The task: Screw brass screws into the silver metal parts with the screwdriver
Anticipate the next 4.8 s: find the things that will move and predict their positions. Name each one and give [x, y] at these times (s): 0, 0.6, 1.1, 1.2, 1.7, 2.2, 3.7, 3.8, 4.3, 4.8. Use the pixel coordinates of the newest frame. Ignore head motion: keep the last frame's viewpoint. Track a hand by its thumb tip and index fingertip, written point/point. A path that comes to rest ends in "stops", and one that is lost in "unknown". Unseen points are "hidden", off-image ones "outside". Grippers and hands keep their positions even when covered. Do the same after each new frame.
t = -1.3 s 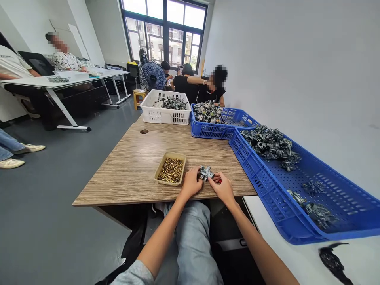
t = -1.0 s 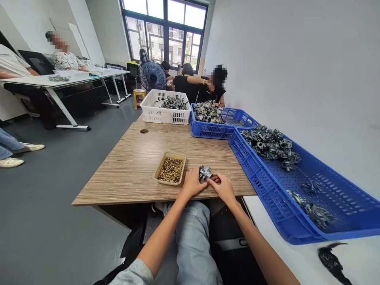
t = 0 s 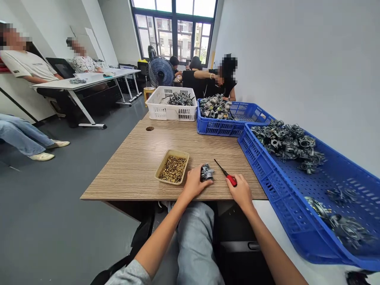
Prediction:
left hand: [212, 182]/[207, 164] [207, 176]/[203, 161] [205, 172]/[203, 162] [202, 172]/[202, 161] [176, 168]/[181, 166] unknown

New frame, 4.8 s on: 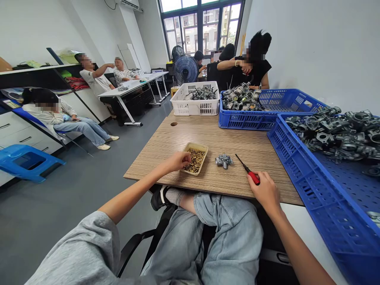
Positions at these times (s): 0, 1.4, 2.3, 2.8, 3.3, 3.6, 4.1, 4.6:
left hand: [188, 163]/[189, 164] [186, 165]/[186, 165] [188, 164]/[187, 163] [188, 159]/[184, 158] [189, 154]/[189, 154] [186, 150]/[188, 150] stops

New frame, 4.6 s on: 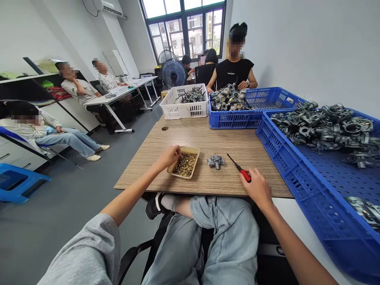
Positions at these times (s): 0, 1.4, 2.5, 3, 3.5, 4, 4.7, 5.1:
left hand: [178, 155]/[179, 155] [184, 150]/[185, 150] [185, 151]/[185, 151] [188, 151]/[189, 150] [218, 161]/[218, 162] stops

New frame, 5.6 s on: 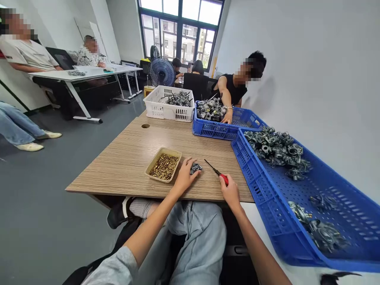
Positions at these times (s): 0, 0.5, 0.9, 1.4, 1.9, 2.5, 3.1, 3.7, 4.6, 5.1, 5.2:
red-handled screwdriver: [218, 173] [223, 171] [216, 174] [213, 174] stops
right hand: [221, 176]/[220, 177] [228, 174]/[227, 171] [224, 178]/[219, 174] [221, 178]/[216, 174] [216, 179]/[214, 174] [215, 179]/[218, 174] [219, 176]/[224, 177] [217, 173]/[224, 180] [216, 178]/[220, 176] [217, 176]/[222, 178] [217, 175]/[223, 178]

